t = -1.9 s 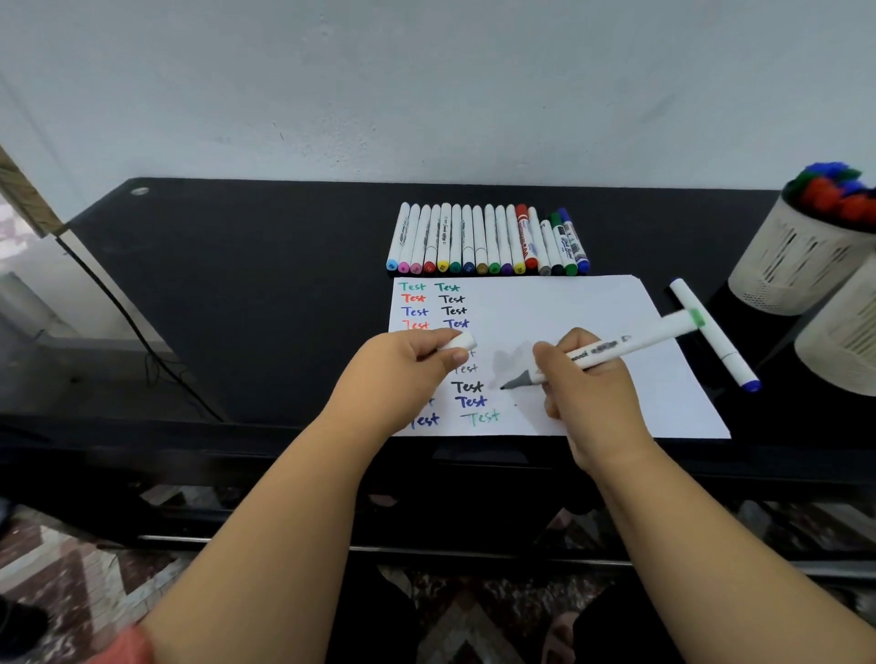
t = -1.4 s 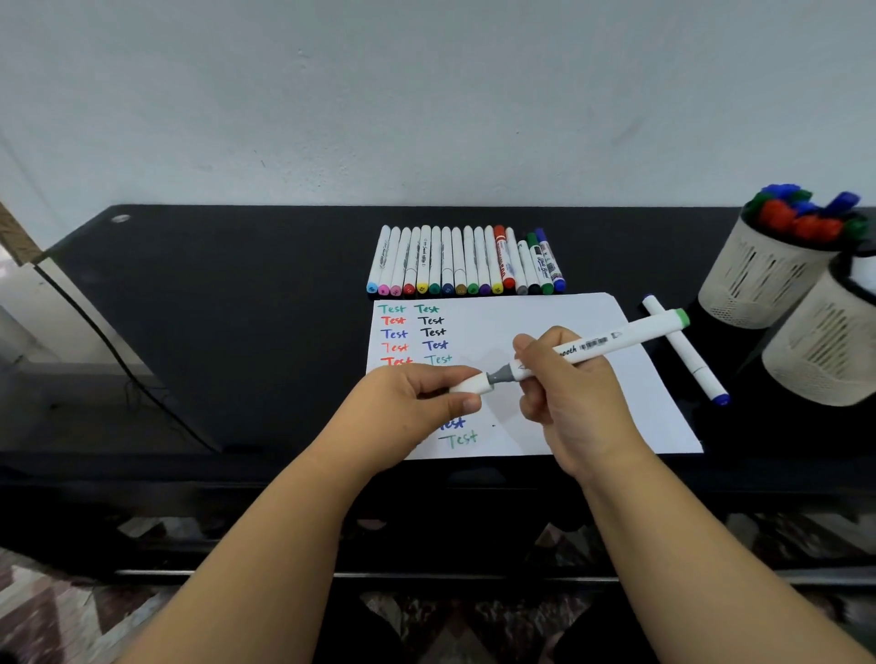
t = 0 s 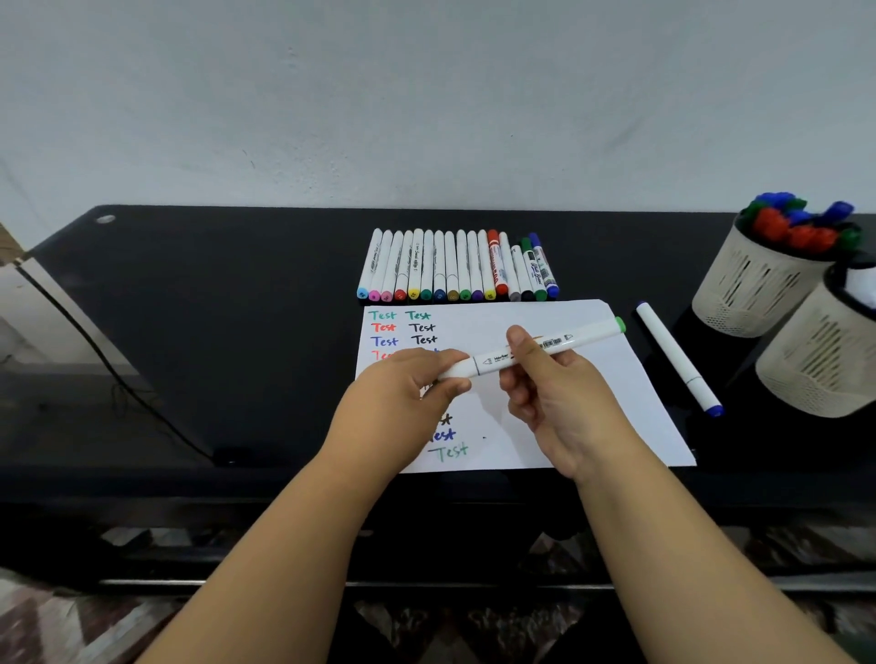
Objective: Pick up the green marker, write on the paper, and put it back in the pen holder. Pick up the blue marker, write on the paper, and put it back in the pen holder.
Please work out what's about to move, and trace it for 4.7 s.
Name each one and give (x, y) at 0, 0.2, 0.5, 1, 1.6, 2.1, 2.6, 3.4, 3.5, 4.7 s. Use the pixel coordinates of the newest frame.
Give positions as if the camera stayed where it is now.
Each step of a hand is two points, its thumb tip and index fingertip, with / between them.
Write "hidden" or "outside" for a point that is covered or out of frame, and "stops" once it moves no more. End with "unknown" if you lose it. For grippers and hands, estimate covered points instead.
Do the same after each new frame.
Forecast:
white marker with light green end: (534, 349) (515, 350) (512, 374) (705, 284) outside outside outside outside outside hidden
white marker cap: (458, 370) (438, 365) (426, 371) hidden hidden hidden hidden hidden hidden hidden
left hand: (462, 370)/(475, 346) (442, 364)/(450, 337) (430, 369)/(438, 336) (529, 329)/(513, 294) (568, 382)/(545, 340) (567, 380)/(546, 338) (565, 382)/(543, 340) (564, 381)/(544, 339) (565, 381)/(544, 339) (510, 344)/(499, 299)
right hand: (505, 328)/(503, 351) (551, 322)/(555, 334) (542, 364)/(544, 363) (699, 308)/(691, 301) outside outside (872, 262)/outside outside outside (554, 268)/(544, 249)

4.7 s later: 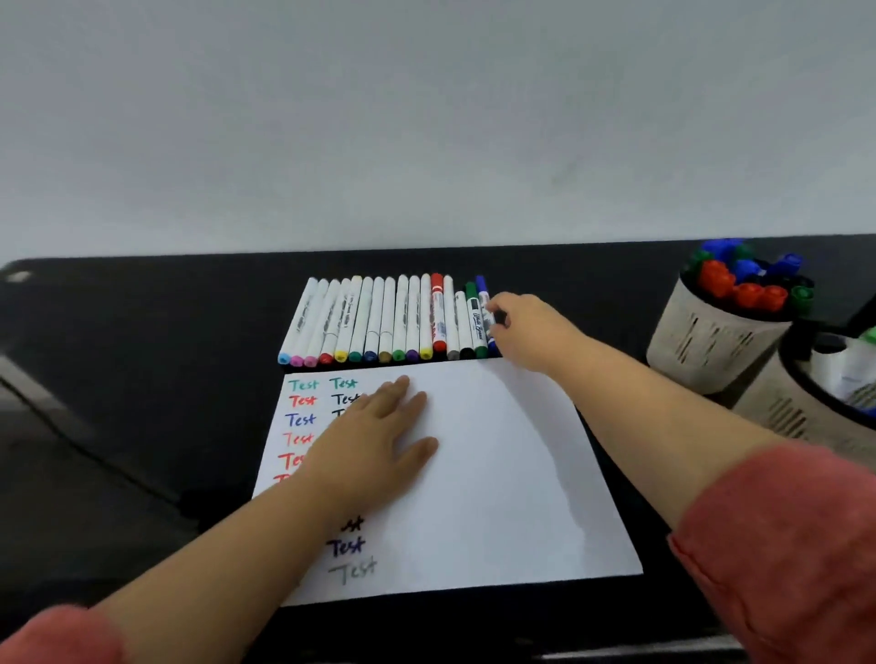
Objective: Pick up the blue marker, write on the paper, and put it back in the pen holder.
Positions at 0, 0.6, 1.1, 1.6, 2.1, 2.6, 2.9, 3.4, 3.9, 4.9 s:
blue whiteboard marker: (487, 314) (503, 297) (435, 419) (433, 412) (437, 417) (473, 394) (490, 375) (441, 340) (426, 346) (446, 343)
blue marker cap: (480, 283) (490, 269) (379, 416) (373, 445) (382, 450) (354, 445) (340, 419) (346, 399) (338, 394) (347, 396)
left hand: (436, 422)/(428, 365) (435, 424)/(418, 364) (372, 430)/(365, 373) (359, 459)/(364, 423) (361, 462)/(372, 436) (328, 454)/(341, 446) (319, 428)/(321, 405) (325, 398)/(327, 375) (319, 393)/(318, 369) (329, 394)/(329, 371)
right hand: (493, 323)/(485, 299) (506, 317)/(507, 324) (473, 409)/(440, 424) (382, 408)/(373, 435) (393, 403)/(387, 431) (435, 381)/(424, 411) (445, 359)/(426, 380) (397, 335)/(398, 350) (378, 345)/(378, 361) (403, 344)/(405, 363)

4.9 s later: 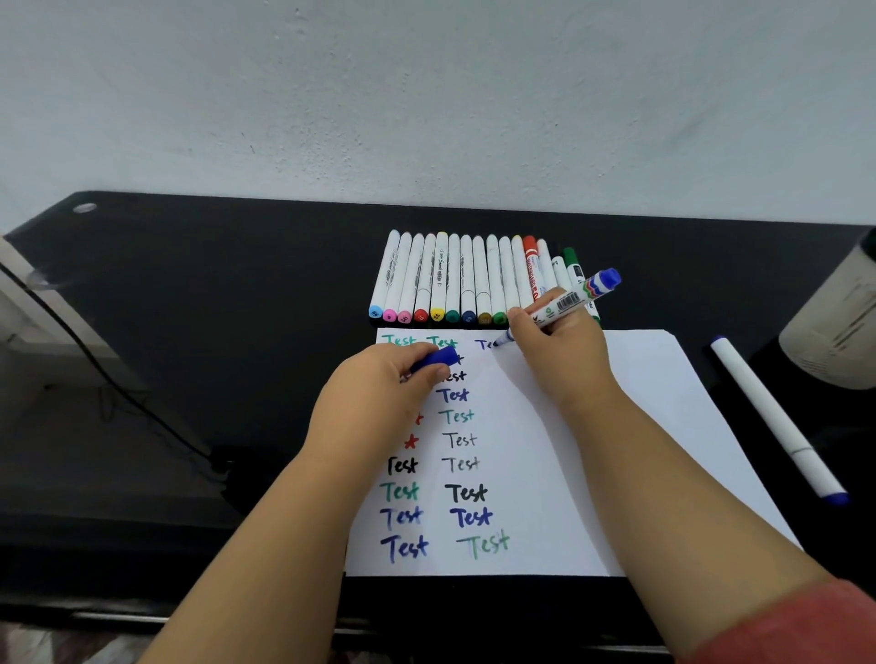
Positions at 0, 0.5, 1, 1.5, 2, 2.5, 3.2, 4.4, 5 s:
blue whiteboard marker: (557, 308) (563, 307) (579, 304) (540, 314) (532, 312) (533, 306) (508, 319) outside outside
blue marker cap: (439, 357) (439, 356) (442, 358) (462, 353) (461, 348) (468, 342) (440, 342) hidden hidden
left hand: (442, 351)/(434, 327) (442, 350)/(434, 325) (444, 352)/(439, 326) (465, 354)/(469, 331) (466, 351)/(471, 327) (467, 337)/(468, 311) (436, 337)/(435, 306) (693, 426)/(642, 357) (672, 437)/(625, 367)
right hand: (517, 305)/(517, 325) (525, 306)/(520, 317) (532, 300)/(542, 319) (489, 316)/(501, 329) (509, 305)/(507, 321) (498, 308)/(509, 327) (537, 286)/(529, 301) outside outside

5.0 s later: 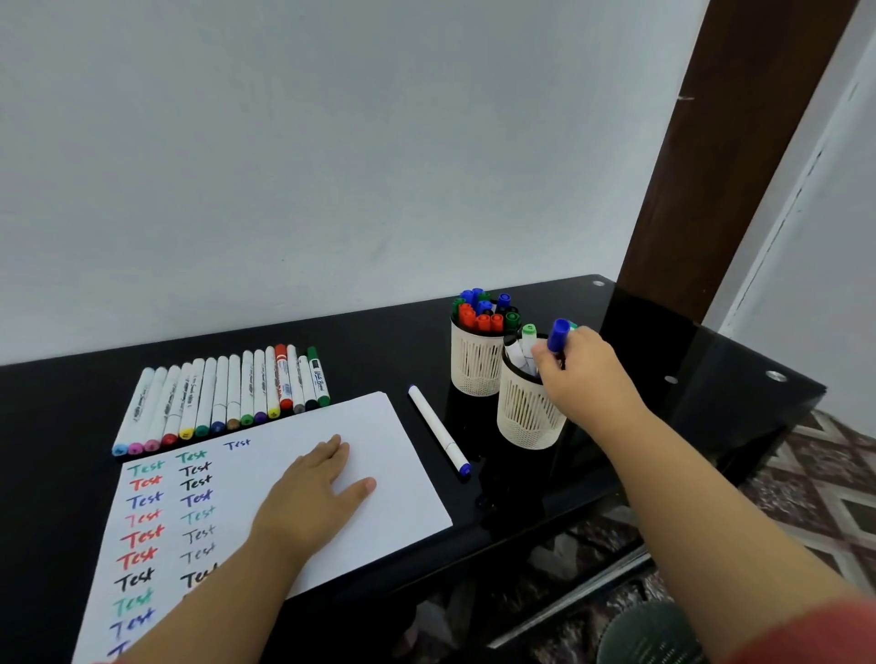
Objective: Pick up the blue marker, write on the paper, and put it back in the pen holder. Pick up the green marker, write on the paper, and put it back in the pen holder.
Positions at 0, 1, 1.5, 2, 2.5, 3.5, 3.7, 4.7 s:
blue whiteboard marker: (557, 341) (544, 362) (548, 361) (551, 360) hidden hidden hidden hidden
dark green whiteboard marker: (319, 375) (319, 375) (319, 375) (319, 375) (324, 371) (284, 470) (284, 467) (281, 455)
dark green marker cap: (312, 353) (312, 353) (312, 353) (312, 353) (317, 353) (242, 496) (246, 505) (247, 505)
left hand: (368, 468)/(342, 428) (368, 469)/(342, 431) (365, 465)/(334, 429) (302, 458)/(282, 418) (296, 459)/(282, 415) (225, 504)/(227, 474) (231, 515)/(235, 490) (229, 503)/(238, 532)
right hand: (535, 338)/(547, 362) (539, 345)/(532, 333) (486, 338)/(484, 326) (362, 377)/(356, 366) (317, 384)/(317, 377) (307, 436)/(301, 444) (262, 452)/(261, 474) (243, 457)/(241, 482)

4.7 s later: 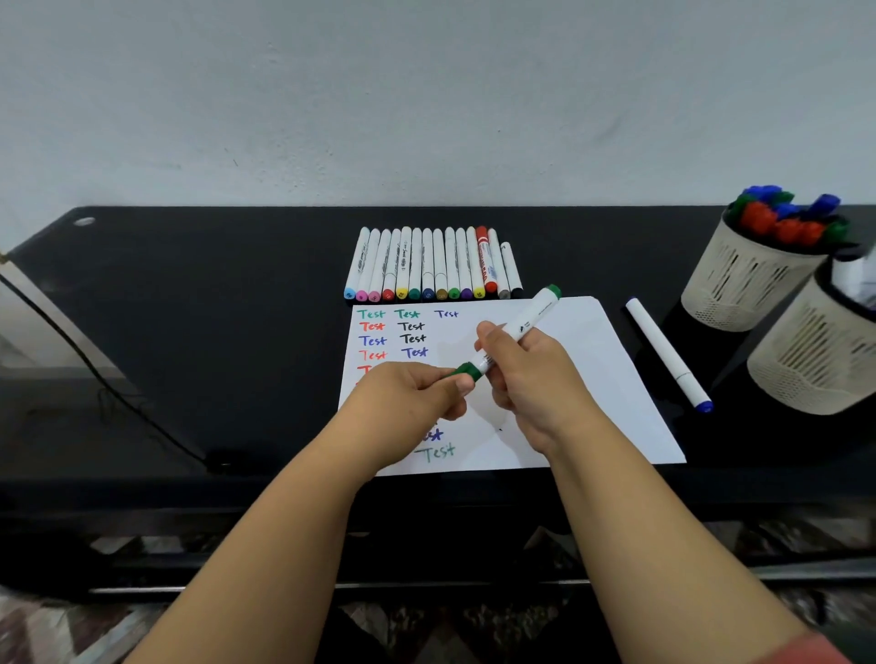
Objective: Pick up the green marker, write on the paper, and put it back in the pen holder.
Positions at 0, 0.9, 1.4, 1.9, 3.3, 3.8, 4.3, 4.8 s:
dark green whiteboard marker: (509, 333) (479, 330) (524, 318) (524, 281) (493, 298) (497, 298) (505, 295) (507, 294)
dark green marker cap: (467, 372) (442, 373) (421, 370) (395, 317) (402, 321) stops
left hand: (469, 365)/(475, 394) (442, 378)/(453, 401) (424, 370)/(434, 389) (402, 313)/(405, 307) (409, 318)/(401, 301) (410, 318)/(402, 302) (409, 320)/(404, 304) (411, 322)/(407, 307)
right hand: (480, 324)/(477, 348) (463, 324)/(464, 338) (503, 306)/(497, 324) (487, 273)/(487, 280) (459, 293)/(474, 307) (463, 291)/(481, 306) (474, 291)/(491, 306) (479, 293)/(492, 304)

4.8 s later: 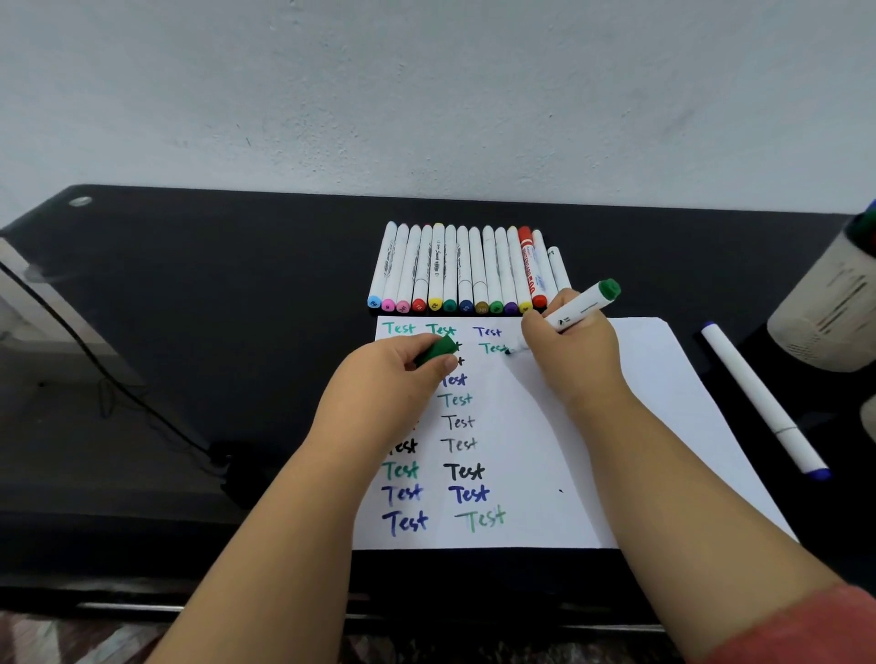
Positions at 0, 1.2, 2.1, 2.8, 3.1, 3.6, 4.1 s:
dark green whiteboard marker: (567, 315) (536, 321) (534, 318) (501, 328) (596, 352) outside outside
dark green marker cap: (439, 349) (456, 345) (468, 344) (447, 352) (549, 351) outside outside
left hand: (452, 346)/(445, 325) (479, 346)/(482, 341) (478, 342)/(484, 324) (465, 350)/(468, 332) (530, 389)/(518, 338) (701, 428)/(662, 364) (711, 437)/(663, 360)
right hand: (531, 310)/(550, 326) (497, 333)/(491, 323) (497, 328)/(501, 328) (507, 358)/(502, 304) (589, 366)/(588, 344) outside outside

